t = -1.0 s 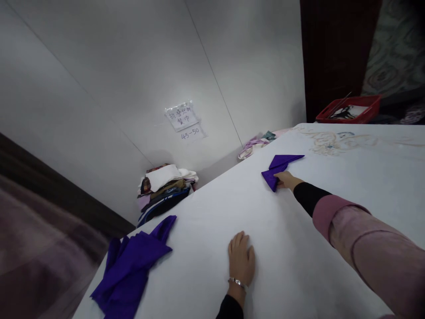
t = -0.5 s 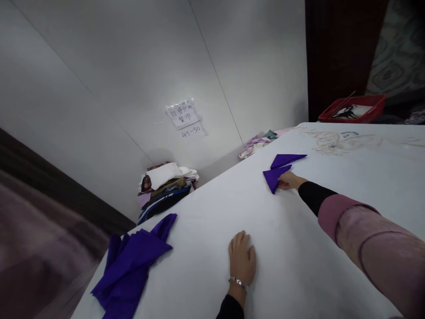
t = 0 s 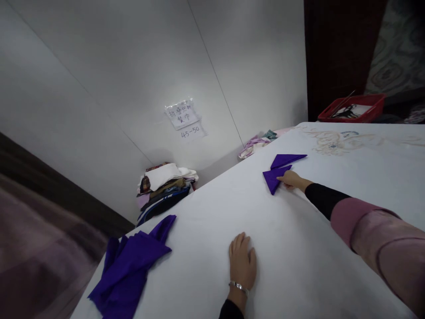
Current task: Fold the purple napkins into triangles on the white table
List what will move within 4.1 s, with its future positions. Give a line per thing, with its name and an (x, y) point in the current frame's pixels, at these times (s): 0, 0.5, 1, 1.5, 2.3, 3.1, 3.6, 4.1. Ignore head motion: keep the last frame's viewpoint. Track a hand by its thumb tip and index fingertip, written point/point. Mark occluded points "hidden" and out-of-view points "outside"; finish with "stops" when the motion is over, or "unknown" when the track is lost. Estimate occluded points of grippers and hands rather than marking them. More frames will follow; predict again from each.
right hand: (274, 176)/(276, 177) (277, 169)/(272, 169) (276, 172)/(272, 172) (276, 172)/(272, 170) (277, 171)/(271, 168) (269, 174)/(267, 171) (275, 187)/(273, 181) (276, 184)/(278, 176)

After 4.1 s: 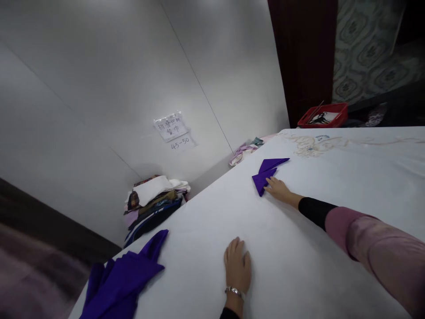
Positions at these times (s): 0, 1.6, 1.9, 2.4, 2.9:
purple napkin: (125, 280) (125, 280) (125, 280) (119, 293) (117, 295)
left hand: (244, 254)/(244, 241) (158, 316)/(158, 308) (159, 286)/(162, 280) (148, 283)/(154, 285) (140, 280)/(148, 283)
right hand: (265, 187)/(267, 179) outside/(230, 318) outside outside unknown

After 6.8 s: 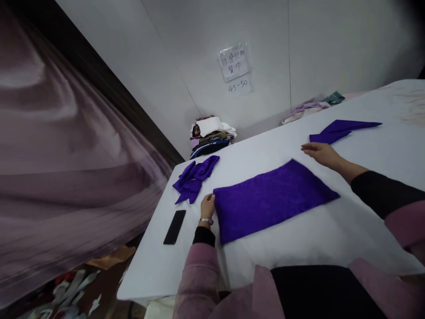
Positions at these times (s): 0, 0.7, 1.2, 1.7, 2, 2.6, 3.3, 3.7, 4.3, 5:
purple napkin: (269, 199) (260, 206) (255, 205) (252, 205) (255, 202) (259, 203) (247, 119) (267, 180) (274, 195) (276, 202)
left hand: (215, 194)/(215, 196) (223, 191)/(226, 192) (217, 194)/(218, 196) (213, 196)/(216, 196) (210, 196)/(214, 195) (209, 205)/(217, 201) (149, 150)/(149, 139) (223, 218)/(225, 216) (233, 243)/(235, 242) (226, 211)/(219, 205)
right hand: (304, 151)/(300, 148) (286, 169)/(285, 172) (290, 169)/(292, 171) (298, 174)/(299, 176) (303, 166)/(300, 170) (306, 165)/(306, 168) (401, 31)/(348, 50) (339, 182)/(334, 179) (359, 210)/(351, 209) (288, 222)/(276, 211)

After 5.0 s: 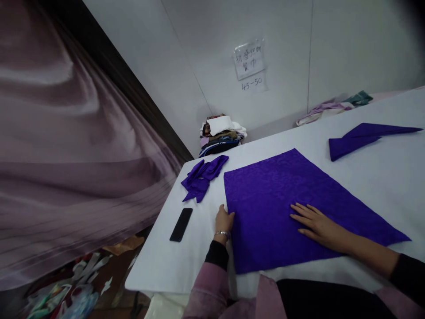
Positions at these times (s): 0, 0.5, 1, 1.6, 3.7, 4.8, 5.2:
purple napkin: (286, 208) (295, 202) (315, 199) (313, 200) (303, 196) (275, 205) (275, 205)
left hand: (232, 212)/(225, 206) (273, 181)/(267, 172) (318, 183)/(314, 175) (285, 204)/(283, 195) (235, 203)/(235, 205) (228, 215)/(226, 216) (228, 217)/(224, 217)
right hand: (299, 231)/(286, 219) (316, 215)/(306, 206) (351, 200)/(338, 196) (372, 226)/(362, 201) (375, 174)/(377, 166) (330, 189)/(337, 191) (341, 191)/(345, 194)

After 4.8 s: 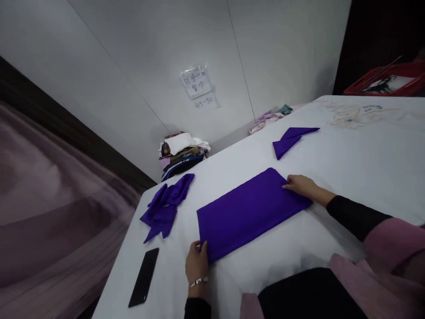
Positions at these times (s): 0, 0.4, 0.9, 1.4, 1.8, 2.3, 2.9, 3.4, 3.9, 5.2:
purple napkin: (247, 213) (247, 213) (248, 213) (250, 213) (254, 210) (256, 209) (255, 209) (256, 207) (251, 202) (246, 207)
left hand: (203, 241)/(202, 243) (203, 244)/(199, 245) (203, 253)/(204, 259) (204, 254)/(205, 262) (201, 247)/(198, 247) (209, 214)/(208, 210) (205, 213)/(208, 215) (226, 216)/(220, 208) (247, 228)/(245, 210) (255, 230)/(245, 214)
right hand: (283, 185)/(288, 185) (290, 184)/(294, 186) (302, 198)/(306, 202) (305, 201)/(310, 203) (296, 192)/(297, 192) (276, 175)/(278, 177) (273, 171)/(275, 173) (274, 171)/(277, 172) (241, 236)/(232, 212) (282, 207)/(275, 187)

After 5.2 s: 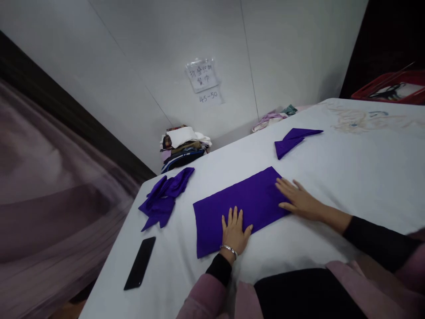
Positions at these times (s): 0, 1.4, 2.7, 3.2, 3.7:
purple napkin: (243, 204) (252, 202) (251, 203) (247, 208) (243, 208)
left hand: (251, 226)/(242, 211) (256, 230)/(245, 211) (227, 204)/(217, 198) unknown
right hand: (279, 206)/(274, 186) (254, 244)/(242, 219) (253, 238)/(241, 218) (242, 197)/(240, 185) (245, 196)/(244, 183)

